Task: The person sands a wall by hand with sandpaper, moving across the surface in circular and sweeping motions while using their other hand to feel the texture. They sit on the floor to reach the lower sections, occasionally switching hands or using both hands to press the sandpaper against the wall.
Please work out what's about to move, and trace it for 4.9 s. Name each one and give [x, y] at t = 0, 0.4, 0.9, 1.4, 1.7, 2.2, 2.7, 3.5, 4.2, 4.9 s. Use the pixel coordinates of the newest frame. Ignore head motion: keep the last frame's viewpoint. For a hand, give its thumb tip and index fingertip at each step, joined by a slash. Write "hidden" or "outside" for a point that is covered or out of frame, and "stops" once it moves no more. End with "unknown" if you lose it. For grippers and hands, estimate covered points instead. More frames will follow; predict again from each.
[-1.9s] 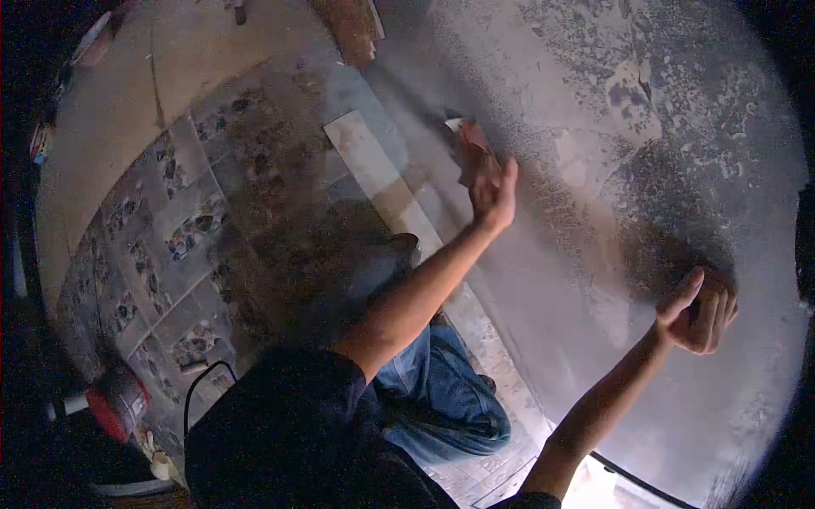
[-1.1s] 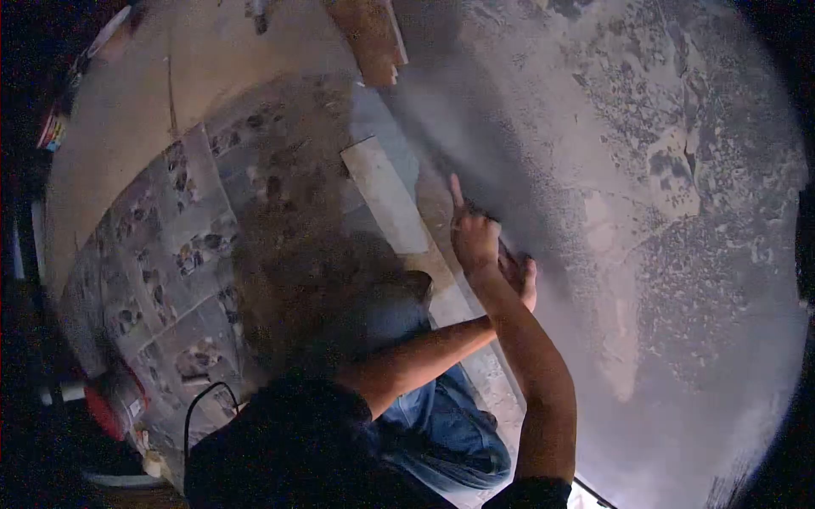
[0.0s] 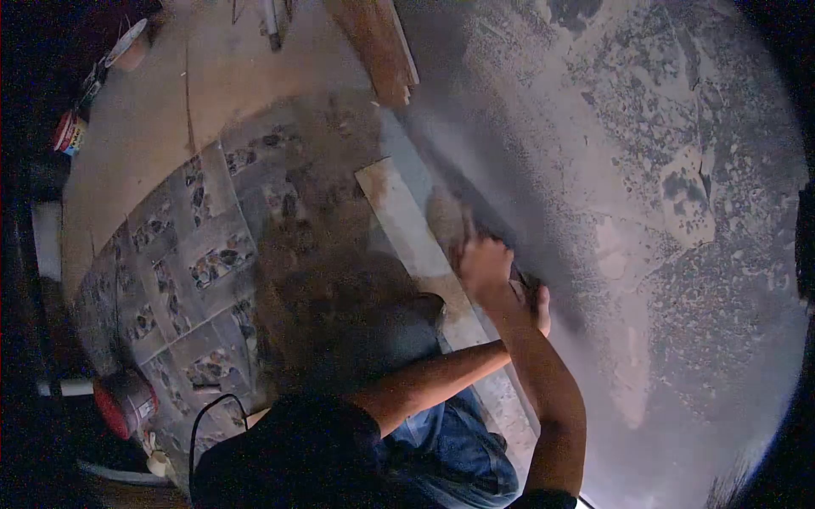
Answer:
sheet of brown sandpaper: [522, 290] [520, 285] [669, 431] [688, 467] [683, 451] [673, 468] [694, 485] hidden hidden hidden
left hand: [541, 286]/[513, 270] [565, 303]/[533, 274] [626, 469]/[666, 464] [653, 480]/[679, 484] [662, 453]/[698, 455] [657, 436]/[686, 426] [700, 458]/[727, 459] unknown
right hand: [462, 254]/[472, 212] [522, 388]/[519, 382] outside/[589, 503] [654, 503]/[688, 499] [661, 505]/outside [687, 463]/[715, 453] [679, 476]/[718, 472] unknown

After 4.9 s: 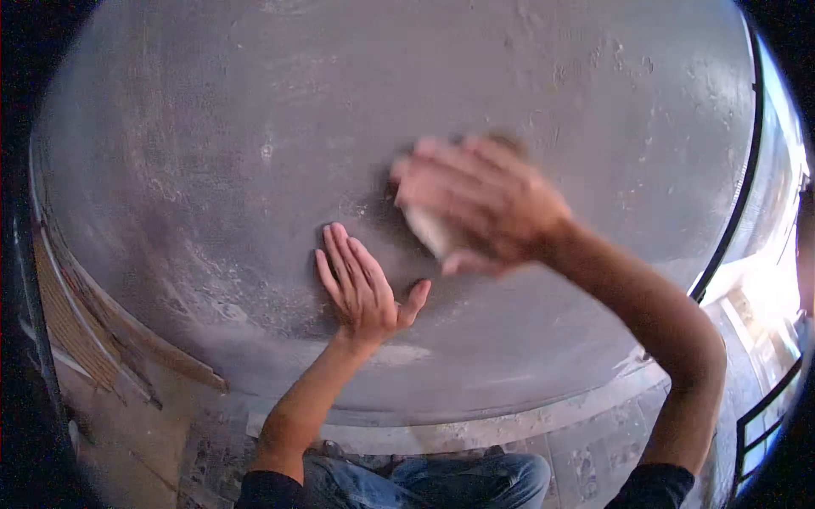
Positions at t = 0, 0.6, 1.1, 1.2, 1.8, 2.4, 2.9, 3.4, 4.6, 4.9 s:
sheet of brown sandpaper: [458, 195] [463, 122] [298, 135] [282, 147] [256, 191] [278, 290] [279, 194] [413, 131] [595, 304] [585, 340]
right hand: [443, 256]/[412, 159] [404, 191]/[422, 86] [296, 211]/[260, 125] [278, 229]/[241, 144] [276, 270]/[229, 207] [290, 319]/[236, 282] [287, 275]/[246, 221] [343, 218]/[341, 148] [575, 302]/[615, 300] [588, 327]/[611, 336]

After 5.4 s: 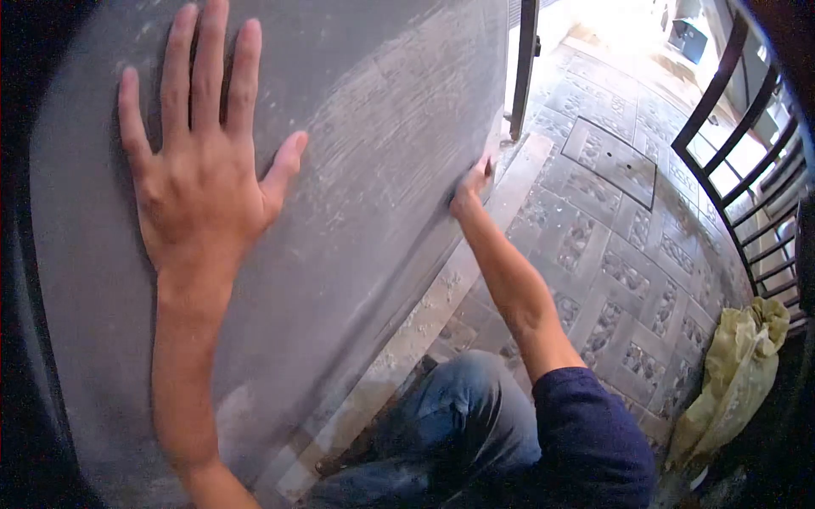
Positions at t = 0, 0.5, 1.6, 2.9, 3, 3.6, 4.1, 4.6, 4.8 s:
sheet of brown sandpaper: [479, 176] [484, 170] [451, 10] hidden hidden hidden hidden hidden outside
left hand: [274, 124]/[264, 21] [426, 95]/[442, 20] [397, 70]/outside [109, 406]/[69, 389] [120, 410]/[80, 397] [119, 430]/[86, 435] [130, 440]/[110, 465] [133, 434]/[113, 465] [136, 431]/[115, 465]
right hand: [485, 147]/[478, 149] [488, 145]/[496, 135] [395, 36]/outside unknown

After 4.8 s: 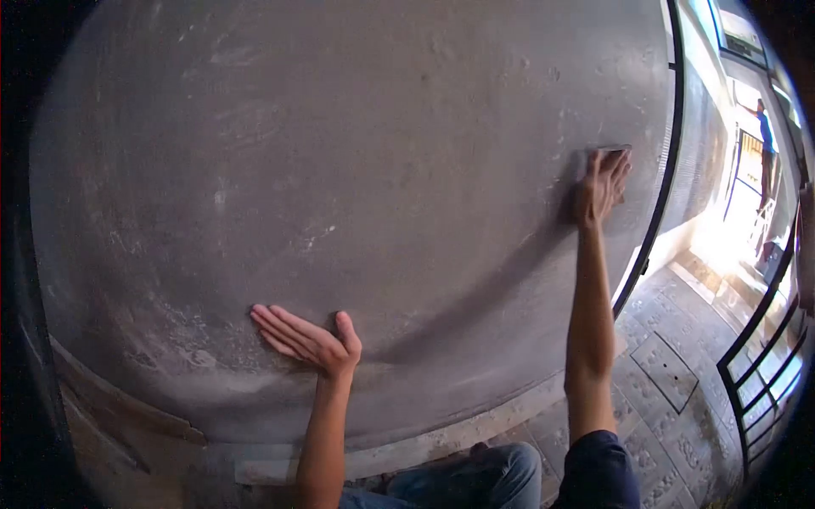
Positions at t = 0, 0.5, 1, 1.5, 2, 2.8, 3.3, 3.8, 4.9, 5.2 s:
sheet of brown sandpaper: [606, 174] [563, 171] [434, 219] [578, 247] [611, 251] [551, 363] [540, 203] [338, 267] [227, 207] [297, 313]
left hand: [335, 314]/[269, 307] [352, 314]/[289, 305] [395, 313]/[336, 306] [457, 317]/[414, 290] [466, 314]/[432, 289] [483, 317]/[454, 287] [434, 349]/[396, 313] [337, 387]/[311, 371] [345, 391]/[311, 372] [343, 392]/[307, 371]
right hand: [570, 148]/[605, 135] [529, 185]/[563, 140] [414, 272]/[409, 195] [552, 270]/[580, 230] [583, 256]/[610, 237] [570, 347]/[569, 341] [500, 219]/[536, 178] [339, 327]/[300, 270] [214, 265]/[214, 169] [271, 352]/[288, 276]

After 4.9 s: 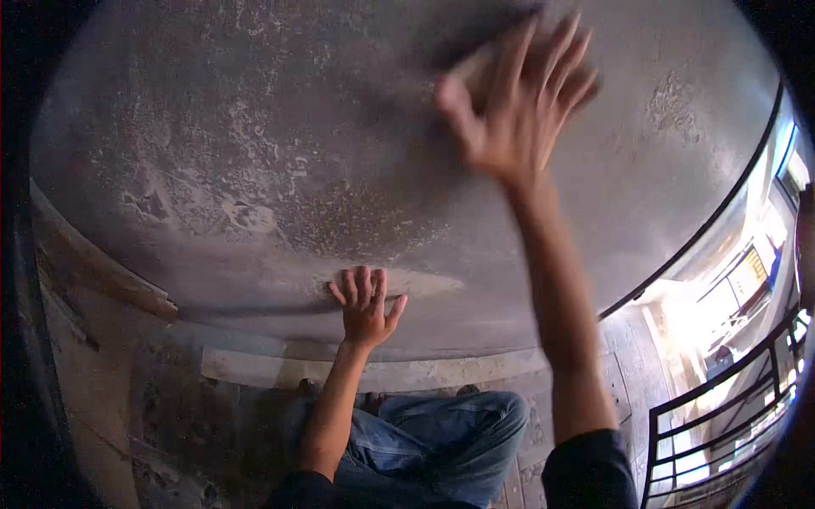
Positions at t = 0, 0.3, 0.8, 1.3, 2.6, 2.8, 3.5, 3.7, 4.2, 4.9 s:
sheet of brown sandpaper: [522, 70] [472, 207] [510, 163] [552, 113] [394, 145] [416, 36] [380, 254] [458, 145] [614, 184] [625, 238]
left hand: [400, 299]/[377, 269] [403, 300]/[379, 268] [402, 300]/[375, 272] [403, 300]/[379, 269] [365, 317]/[321, 286] [360, 313]/[325, 285] [421, 276]/[388, 237] [507, 205]/[476, 123] [601, 228]/[627, 188] [607, 279]/[632, 251]
right hand: [426, 109]/[526, 25] [403, 239]/[479, 164] [453, 46]/outside [459, 126]/[570, 68] [407, 210]/[354, 139] [367, 145]/[328, 43] [435, 305]/[435, 292] [448, 341]/[453, 343] [408, 380]/[416, 373] [414, 387]/[414, 379]

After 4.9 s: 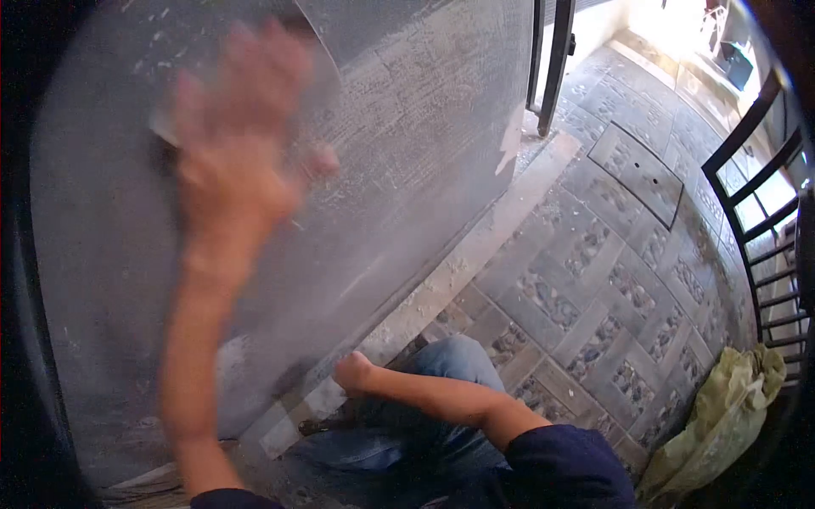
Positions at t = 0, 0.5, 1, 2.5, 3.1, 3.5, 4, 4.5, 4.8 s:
sheet of brown sandpaper: [248, 95] [378, 54] [458, 46] [507, 158] [411, 246] [35, 268] [163, 311] hidden [138, 293]
left hand: [336, 166]/[311, 70] [447, 51]/outside [467, 138]/[484, 73] [499, 188]/[518, 153] [416, 273]/[422, 236] unknown
right hand: [348, 394]/[349, 381] [341, 391]/[339, 384] [389, 240]/[387, 247] [479, 235]/[462, 237] [462, 239]/[450, 245] [366, 270]/[361, 279] [201, 401]/[173, 329] unknown

